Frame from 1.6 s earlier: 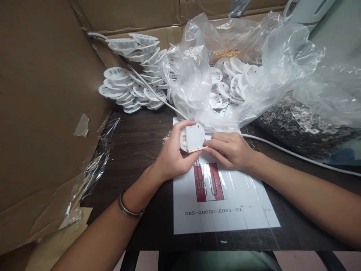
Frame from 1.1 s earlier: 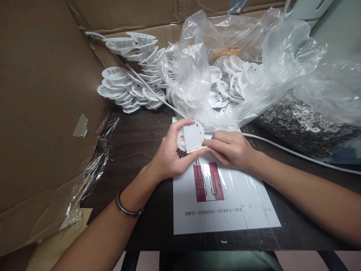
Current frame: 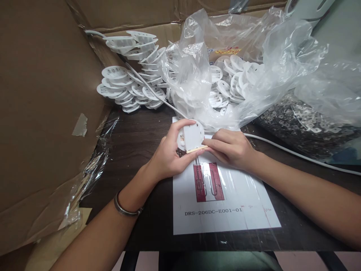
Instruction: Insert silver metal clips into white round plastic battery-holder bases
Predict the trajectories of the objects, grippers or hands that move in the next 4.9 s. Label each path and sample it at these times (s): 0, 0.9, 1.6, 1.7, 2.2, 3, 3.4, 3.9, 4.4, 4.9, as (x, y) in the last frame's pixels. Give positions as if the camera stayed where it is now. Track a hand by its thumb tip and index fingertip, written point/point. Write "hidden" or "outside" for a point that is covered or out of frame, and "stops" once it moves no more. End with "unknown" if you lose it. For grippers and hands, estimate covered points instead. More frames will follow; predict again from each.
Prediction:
white round plastic battery-holder base: (191, 136) (192, 138) (191, 137) (192, 137) (192, 138) (195, 139) (194, 141) (194, 142) (195, 144) (196, 147)
thin wooden stick: (197, 148) (198, 149) (198, 149) (198, 147) (200, 147) (219, 142) (218, 148) (216, 150) (221, 136) (222, 133)
left hand: (204, 154)/(195, 123) (201, 155)/(198, 127) (200, 153)/(194, 123) (200, 153)/(195, 124) (200, 150)/(197, 127) (198, 145)/(199, 126) (196, 139)/(200, 129) (197, 138)/(201, 130) (198, 141)/(204, 130) (203, 144)/(208, 139)
right hand: (205, 149)/(205, 147) (206, 149)/(204, 149) (207, 149)/(207, 152) (207, 148)/(207, 152) (205, 148)/(202, 151) (207, 142)/(204, 139) (202, 150)/(209, 146) (202, 151)/(210, 147) (207, 140)/(201, 137) (201, 144)/(195, 142)

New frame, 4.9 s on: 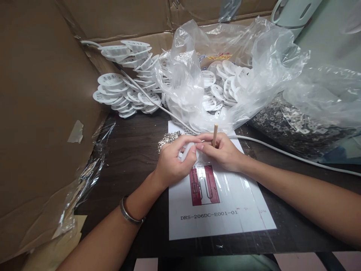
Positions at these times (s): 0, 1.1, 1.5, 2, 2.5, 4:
white round plastic battery-holder base: (190, 151) (187, 151) (187, 152) (194, 145) (196, 145) (193, 132)
thin wooden stick: (215, 137) (215, 136) (214, 137) (221, 128) (221, 125) (219, 135)
left hand: (196, 148)/(201, 143) (195, 148)/(202, 145) (195, 149)/(203, 146) (190, 146)/(197, 133) (197, 154)/(200, 133) (196, 148)/(183, 117)
right hand: (194, 148)/(189, 146) (194, 147)/(186, 145) (194, 147)/(186, 146) (200, 137)/(191, 136) (201, 134)/(194, 138) (197, 140)/(205, 158)

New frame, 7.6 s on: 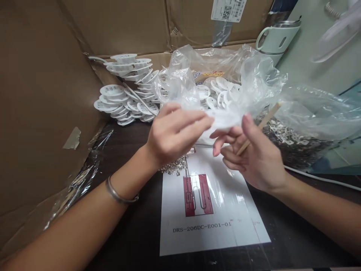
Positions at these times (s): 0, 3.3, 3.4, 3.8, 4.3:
white round plastic battery-holder base: (219, 120) (170, 139) (168, 138) (166, 136) (170, 139)
thin wooden stick: (258, 129) hidden hidden (194, 165) (200, 158)
left hand: (202, 127)/(215, 121) (180, 151)/(171, 130) (179, 149)/(169, 130) (178, 144)/(167, 129) (181, 151)/(171, 132)

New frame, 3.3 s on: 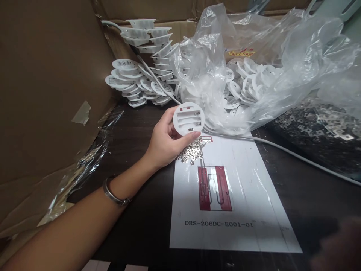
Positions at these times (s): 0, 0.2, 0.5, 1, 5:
white round plastic battery-holder base: (189, 120) (186, 118) (184, 116) (188, 119) (199, 142)
thin wooden stick: hidden hidden (211, 155) (221, 147) (327, 181)
left hand: (199, 136)/(190, 109) (198, 133)/(188, 109) (197, 127)/(185, 108) (201, 135)/(191, 112) (197, 138)/(200, 129)

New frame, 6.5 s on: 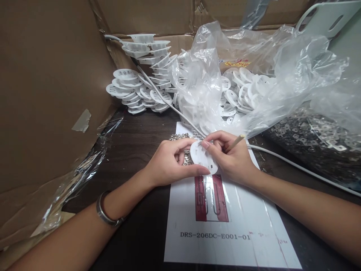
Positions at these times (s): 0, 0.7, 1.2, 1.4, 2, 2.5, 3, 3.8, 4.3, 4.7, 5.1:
white round plastic battery-holder base: (204, 157) (202, 159) (200, 162) (199, 163) (196, 166) (199, 171) (197, 166) (190, 150) (186, 153) stops
thin wooden stick: (235, 142) (234, 141) (231, 141) (232, 139) (228, 144) (230, 140) (229, 145) (203, 139) (196, 143) stops
small silver metal clip: hidden (200, 143) (200, 148) (202, 147) (200, 152) (203, 155) (200, 151) hidden hidden hidden hidden
left hand: (207, 175)/(204, 148) (208, 175)/(203, 149) (202, 173)/(199, 154) (195, 170)/(199, 156) (192, 161)/(199, 161) (200, 166)/(208, 159) (197, 160)/(202, 157) (195, 146)/(195, 138) (189, 147)/(191, 142) (191, 143)/(191, 144) (188, 141)/(191, 145)
right hand: (203, 145)/(204, 148) (201, 147)/(204, 150) (200, 153)/(205, 152) (205, 145)/(208, 152) (203, 152)/(210, 159) (205, 156)/(213, 160) (200, 153)/(208, 158) (207, 144)/(204, 150) (204, 149)/(193, 142) (203, 149)/(192, 144) (200, 150)/(190, 148)

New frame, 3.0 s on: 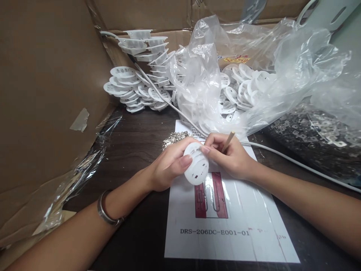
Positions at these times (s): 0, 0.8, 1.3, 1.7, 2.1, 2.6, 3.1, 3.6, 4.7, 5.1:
white round plastic battery-holder base: (196, 163) (189, 148) (185, 151) (184, 151) (184, 152) (174, 143) (174, 142) (175, 143) stops
thin wooden stick: (228, 142) (201, 137) (195, 141) (197, 141) (195, 143) (218, 134) (204, 152) (203, 155) (204, 153) (217, 144)
left hand: (196, 158)/(201, 155) (194, 143)/(194, 135) (188, 145)/(190, 140) (190, 141)/(190, 142) (187, 139)/(190, 143) (174, 129)/(175, 134) (173, 129)/(175, 133) (176, 130)/(176, 133) (178, 131)/(181, 133) (178, 132)/(180, 133)
right hand: (198, 151)/(208, 155) (206, 142)/(203, 148) (203, 147)/(192, 140) (202, 147)/(191, 142) (199, 147)/(189, 146) (210, 138)/(214, 155) (204, 158)/(193, 153) (203, 157)/(193, 157) (206, 156)/(198, 155) (205, 146)/(200, 144)

